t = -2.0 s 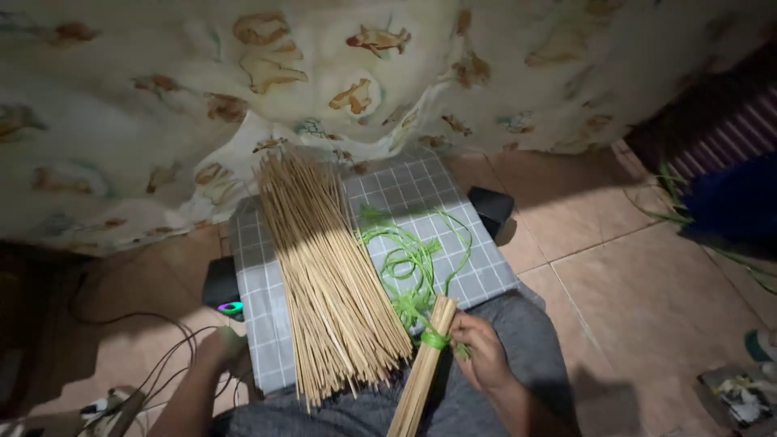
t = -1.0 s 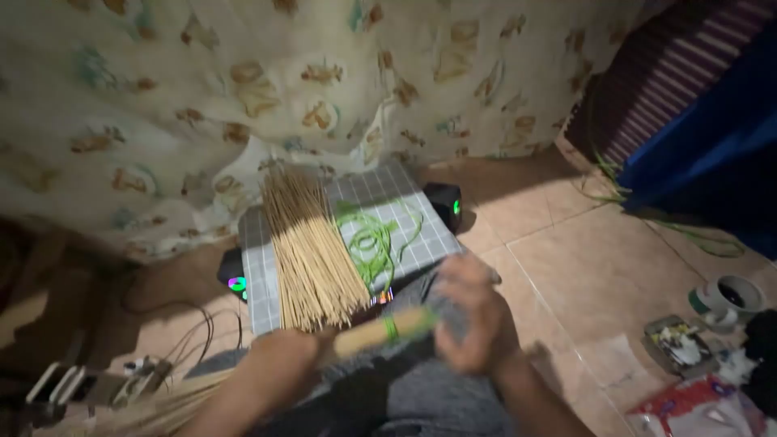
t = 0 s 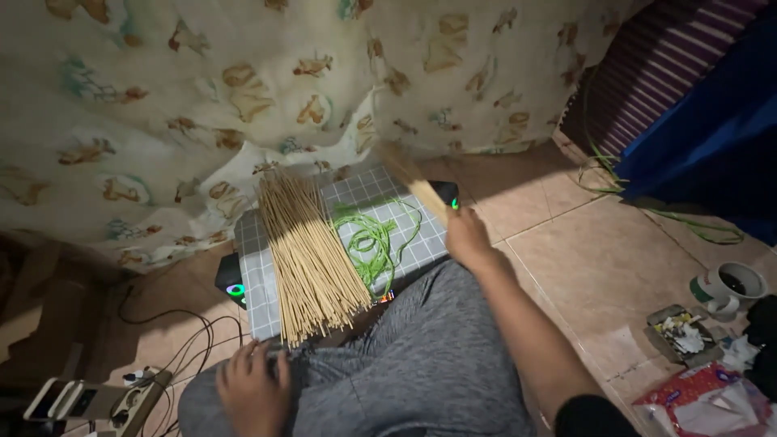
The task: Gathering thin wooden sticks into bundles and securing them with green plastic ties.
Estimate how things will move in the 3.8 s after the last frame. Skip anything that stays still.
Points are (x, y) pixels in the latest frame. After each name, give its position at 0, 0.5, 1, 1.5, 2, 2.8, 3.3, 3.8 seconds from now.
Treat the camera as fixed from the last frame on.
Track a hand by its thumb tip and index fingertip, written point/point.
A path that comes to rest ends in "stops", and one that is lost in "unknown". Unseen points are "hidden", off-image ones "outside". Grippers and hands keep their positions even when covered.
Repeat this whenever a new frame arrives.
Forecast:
stick bundle tied with green plastic: (421, 191) (392, 197) (406, 195) stops
left hand: (281, 356)/(264, 346) (287, 352)/(271, 341) (288, 351)/(271, 343) (290, 351)/(274, 346) (291, 351)/(275, 347) (290, 352)/(274, 347) (303, 281)/(276, 287) (311, 280)/(297, 283)
right hand: (457, 226)/(453, 216) (399, 237)/(404, 213) (415, 236)/(421, 212) (412, 233)/(420, 211) (414, 225)/(422, 215) (411, 291)/(407, 280) (395, 279)/(393, 276) (398, 279)/(396, 278)

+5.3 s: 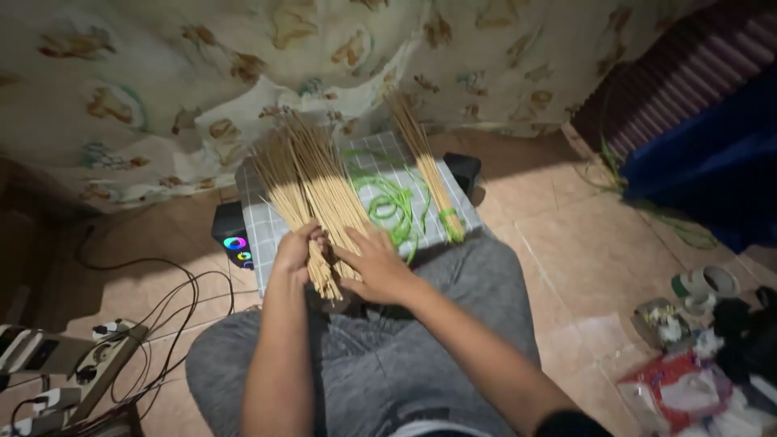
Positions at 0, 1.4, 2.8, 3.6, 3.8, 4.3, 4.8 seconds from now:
untied bunch of thin wooden sticks: (293, 209) (260, 145) (240, 149) (300, 166) (298, 164) (267, 162) (295, 172)
left hand: (318, 223)/(318, 227) (303, 215)/(302, 227) (302, 216)/(297, 215) (342, 236)/(339, 234) (344, 238)/(344, 234) (324, 232)/(330, 239) (328, 225)/(337, 232)
right hand: (341, 282)/(338, 250) (348, 255)/(351, 245) (374, 230)/(376, 231) (359, 256)/(366, 232) (362, 247)/(369, 224) (390, 238)/(382, 230) (404, 243)/(394, 238)

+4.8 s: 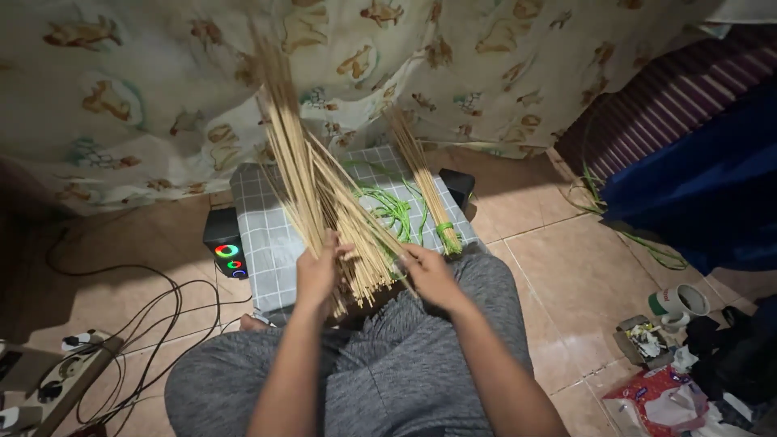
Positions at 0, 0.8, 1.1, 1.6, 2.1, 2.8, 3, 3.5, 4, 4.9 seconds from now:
untied bunch of thin wooden sticks: (297, 176) (216, 181) (221, 172) (236, 156) (223, 161) (270, 147) (268, 143) (274, 143) (311, 147) (246, 137)
left hand: (329, 232)/(335, 239) (316, 225)/(320, 227) (323, 232)/(328, 233) (331, 226)/(333, 219) (361, 221)/(347, 205) (399, 215)/(392, 208) (393, 211)/(387, 203) (385, 220)/(386, 221) (404, 245)/(400, 233) (284, 225)/(287, 220)
right hand: (403, 253)/(392, 248) (379, 260)/(383, 241) (356, 250)/(349, 230) (357, 252)/(353, 244) (406, 232)/(387, 238) (458, 212)/(401, 216) (432, 239)/(412, 209) (413, 280)/(419, 220) (378, 294)/(379, 268) (358, 248)/(362, 238)

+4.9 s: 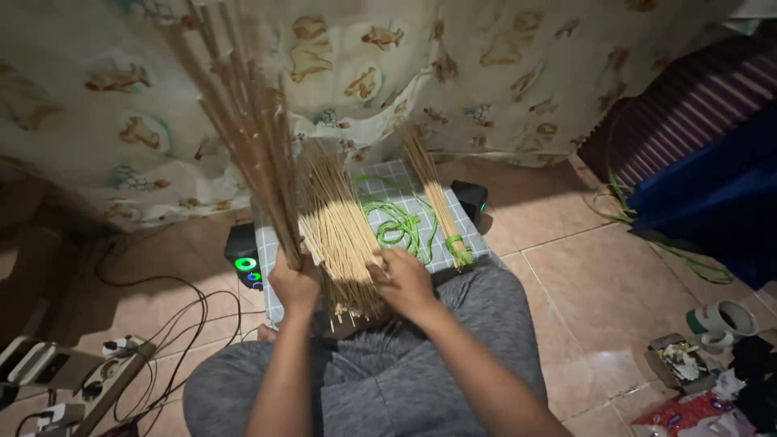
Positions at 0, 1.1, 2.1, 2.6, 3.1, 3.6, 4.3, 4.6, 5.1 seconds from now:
untied bunch of thin wooden sticks: (265, 164) (289, 156) (292, 156) (213, 184) (295, 171) (411, 208) (218, 170) (260, 157) (360, 137)
long green plastic tie: hidden hidden hidden hidden hidden hidden (426, 226) (428, 217) (405, 200)
left hand: (300, 243)/(303, 238) (305, 252)/(303, 244) (382, 238)/(384, 223) (358, 225)/(357, 219) (383, 255)/(382, 246) (423, 334)/(418, 305) (290, 248)/(289, 251) (299, 264)/(295, 242) (397, 212)/(391, 208)
right hand: (369, 264)/(374, 253) (371, 249)/(374, 247) (392, 265)/(388, 254) (432, 244)/(403, 237) (413, 259)/(414, 221) (382, 257)/(369, 227) (427, 253)/(424, 245) (419, 242)/(421, 240) (421, 189)/(417, 183)

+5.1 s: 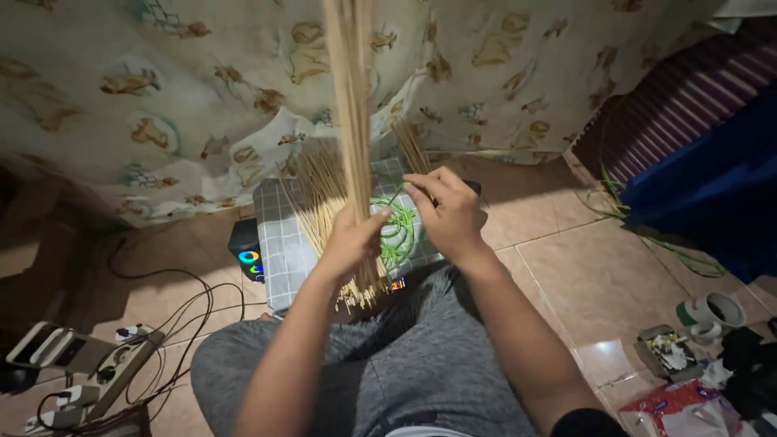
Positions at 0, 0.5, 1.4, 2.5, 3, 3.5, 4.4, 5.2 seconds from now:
untied bunch of thin wooden sticks: (354, 140) (325, 131) (233, 130) (247, 121) (262, 142) (255, 161) (287, 246) (281, 251)
long green plastic tie: (397, 198) (501, 176) (445, 269) (442, 267) (515, 335) stops
left hand: (388, 208)/(384, 205) (365, 207)/(363, 203) (315, 209)/(312, 207) (328, 206)/(323, 180) (345, 213)/(351, 206) (348, 226)/(349, 232) (326, 286)/(325, 289) (324, 285)/(324, 290)
right hand: (410, 186)/(406, 181) (610, 163)/(607, 160) (592, 373)/(603, 350) (408, 249)/(394, 235) (426, 238)/(416, 231) (379, 272)/(369, 266) (364, 275)/(375, 267) (391, 258)/(388, 263)

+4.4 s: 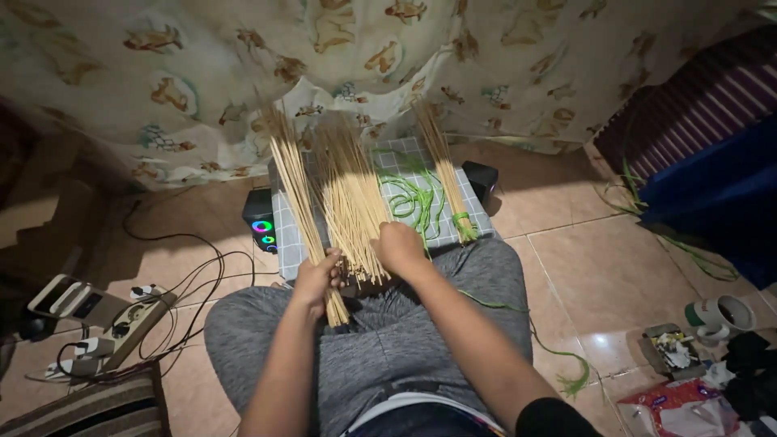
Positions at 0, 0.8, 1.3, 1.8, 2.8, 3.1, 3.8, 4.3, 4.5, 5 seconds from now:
untied bunch of thin wooden sticks: (300, 209) (294, 213) (308, 180) (302, 183) (216, 142) (259, 171) (294, 170) (302, 175) (293, 176) (284, 143)
left hand: (337, 251)/(336, 255) (335, 250)/(334, 255) (364, 235)/(359, 236) (373, 236)/(370, 235) (309, 218)/(307, 211) (333, 225)/(334, 218) (358, 220)/(361, 217) (363, 225)/(369, 215) (357, 221)/(363, 218) (304, 225)/(307, 212)
right hand: (374, 245)/(386, 238) (402, 229)/(399, 234) (376, 269)/(372, 268) (404, 245)/(391, 252) (399, 241)/(397, 237) (410, 251)/(409, 248) (436, 242)/(435, 235) (392, 261)/(388, 259) (387, 265)/(387, 264) (438, 250)/(440, 239)

